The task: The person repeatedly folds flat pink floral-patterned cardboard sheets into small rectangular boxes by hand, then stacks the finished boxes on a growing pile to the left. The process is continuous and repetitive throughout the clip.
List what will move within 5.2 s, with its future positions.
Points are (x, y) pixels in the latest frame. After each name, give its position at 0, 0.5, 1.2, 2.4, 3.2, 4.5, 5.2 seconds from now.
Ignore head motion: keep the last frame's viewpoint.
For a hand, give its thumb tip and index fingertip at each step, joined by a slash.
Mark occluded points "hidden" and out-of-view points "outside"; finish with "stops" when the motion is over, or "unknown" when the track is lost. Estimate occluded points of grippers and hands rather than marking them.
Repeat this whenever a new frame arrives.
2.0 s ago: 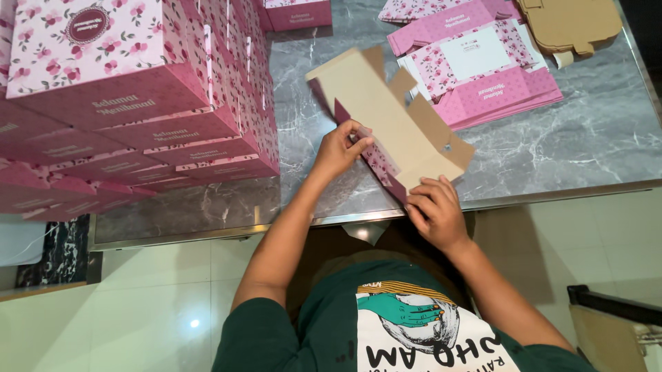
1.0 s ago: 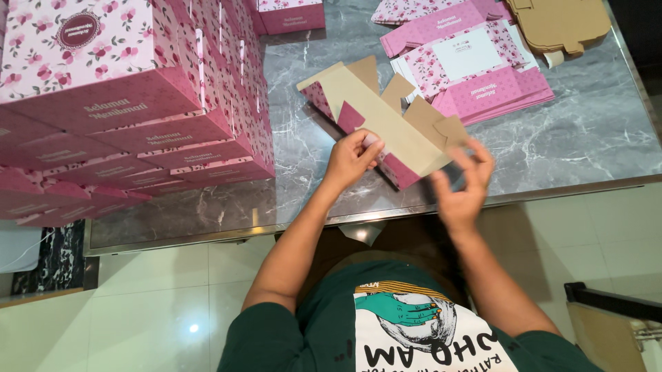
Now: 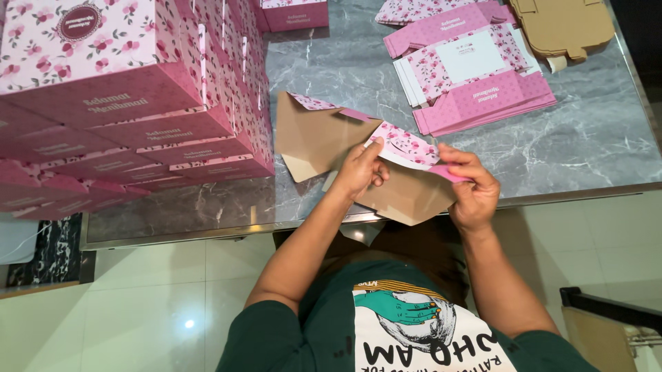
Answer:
pink floral cardboard box: (370, 157) (374, 137) (379, 111) (405, 103) (417, 123) (410, 112) (404, 111)
left hand: (380, 140)/(389, 150) (390, 138)/(402, 145) (397, 165)/(393, 160) (411, 167)/(414, 144) (374, 125)/(404, 114) (381, 141)/(399, 142) (390, 147)/(399, 136)
right hand: (443, 174)/(443, 172) (421, 183)/(420, 170) (429, 158)/(435, 130) (418, 157)/(424, 148) (417, 172)/(422, 159) (444, 154)/(446, 123) (438, 139)/(442, 139)

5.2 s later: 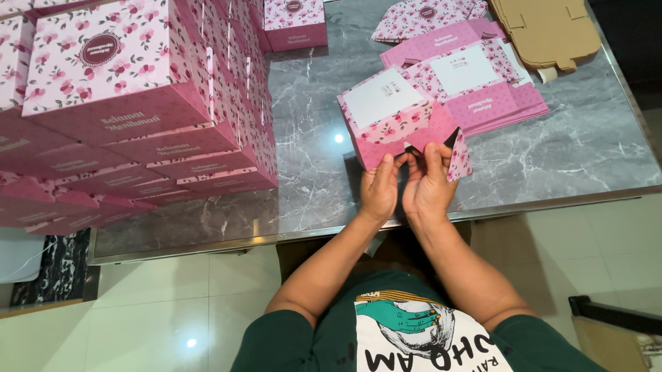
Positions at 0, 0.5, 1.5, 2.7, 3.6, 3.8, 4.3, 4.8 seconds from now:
pink floral cardboard box: (399, 122) (390, 123) (443, 122) (389, 165) (386, 161) (388, 162) (375, 165) (374, 157)
left hand: (387, 157)/(395, 146) (396, 162)/(407, 149) (394, 215)/(398, 220) (368, 163)/(351, 130) (349, 155)/(350, 149) (355, 167)/(353, 146) (354, 190)/(331, 137) (347, 183)/(331, 130)
right hand: (433, 148)/(437, 148) (421, 149)/(425, 151) (416, 164)/(423, 145) (409, 189)/(434, 152) (413, 176)/(435, 143) (415, 180)/(441, 142) (413, 202)/(419, 193) (411, 188)/(431, 162)

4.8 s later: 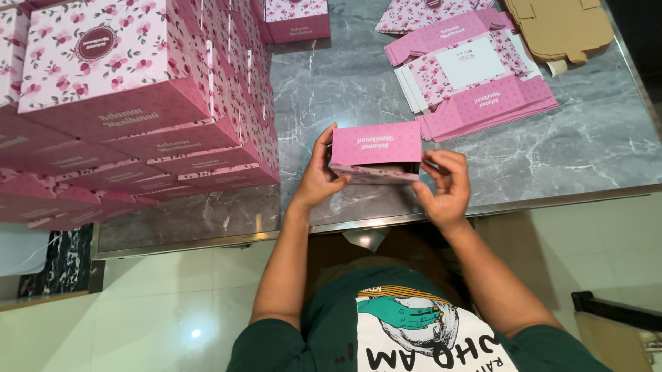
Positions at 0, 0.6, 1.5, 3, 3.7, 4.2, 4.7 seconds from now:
pink floral cardboard box: (376, 152) (386, 149) (383, 151) outside outside stops
left hand: (350, 179)/(333, 125) (354, 162)/(343, 126) (354, 162)/(342, 125) (303, 68)/(297, 66) (319, 72)/(311, 66) (377, 112)/(366, 92) (363, 124)/(356, 104)
right hand: (414, 184)/(435, 157) (422, 166)/(430, 147) (421, 162)/(420, 142) outside (352, 26)/(359, 2) (444, 138)/(441, 110) (452, 115)/(446, 110)

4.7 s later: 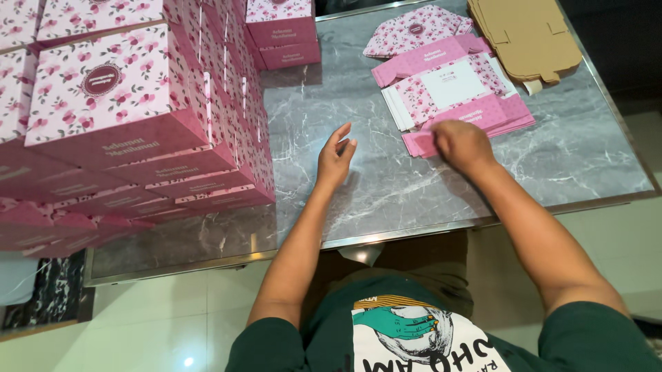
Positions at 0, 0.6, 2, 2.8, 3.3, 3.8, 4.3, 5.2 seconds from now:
pink floral cardboard box: (451, 86) (444, 80) (358, 138) (363, 146) (358, 150) (361, 154) (360, 145) (380, 146)
left hand: (355, 142)/(348, 124) (357, 142)/(354, 126) (399, 196)/(379, 159) (280, 123)/(282, 117) (308, 104)/(284, 100) (333, 109)/(319, 96) (319, 114)/(313, 99) (350, 154)/(346, 136)
right hand: (439, 132)/(433, 128) (499, 74)/(503, 79) (394, 208)/(405, 162) (441, 70)/(425, 63) (355, 108)/(360, 83) (349, 116)/(351, 92) (397, 196)/(394, 187) (371, 228)/(366, 213)

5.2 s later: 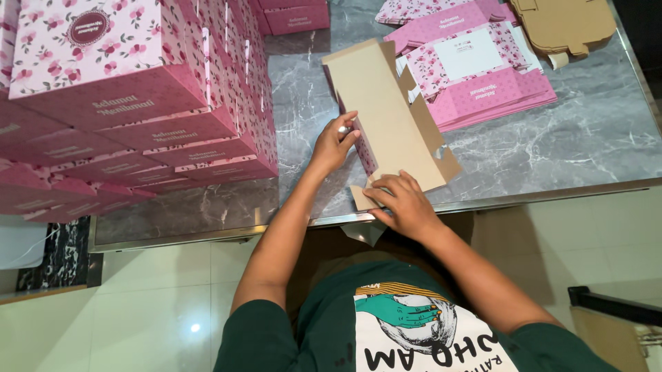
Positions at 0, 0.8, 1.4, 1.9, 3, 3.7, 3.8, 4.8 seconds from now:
pink floral cardboard box: (389, 124) (381, 123) (381, 134) (372, 137) (404, 99) (421, 113) (419, 115) (407, 123)
left hand: (357, 132)/(354, 113) (381, 137)/(380, 137) (373, 173)/(372, 179) (384, 151)/(390, 156) (388, 161)/(396, 150) (392, 166)/(396, 121) (397, 169)/(402, 119) (345, 124)/(375, 114)
right hand: (375, 209)/(370, 193) (422, 156)/(427, 149) (457, 145)/(473, 119) (434, 181)/(435, 159) (434, 155)/(442, 124) (426, 142)/(431, 136) (423, 144)/(429, 138) (403, 170)/(421, 143)

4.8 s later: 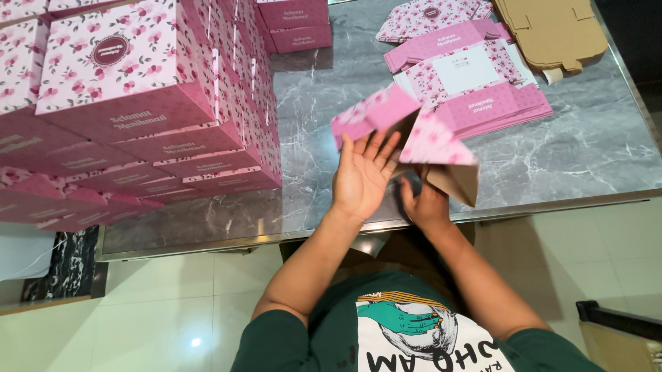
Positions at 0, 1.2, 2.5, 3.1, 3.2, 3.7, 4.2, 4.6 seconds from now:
pink floral cardboard box: (405, 134) (404, 158) (378, 181) (376, 172) (376, 171) (377, 173) (371, 166) (367, 168)
left hand: (346, 136)/(374, 126) (380, 164)/(403, 157) (351, 186)/(341, 149) (342, 167)/(337, 155) (341, 169)/(341, 159) (343, 173)/(340, 163) (353, 197)/(325, 148) (346, 199)/(321, 147)
right hand: (403, 180)/(419, 153) (417, 163)/(418, 163) (428, 182)/(428, 158) (402, 184)/(414, 151) (401, 182)/(415, 148) (403, 179)/(415, 148) (409, 191)/(418, 180) (403, 197)/(425, 176)

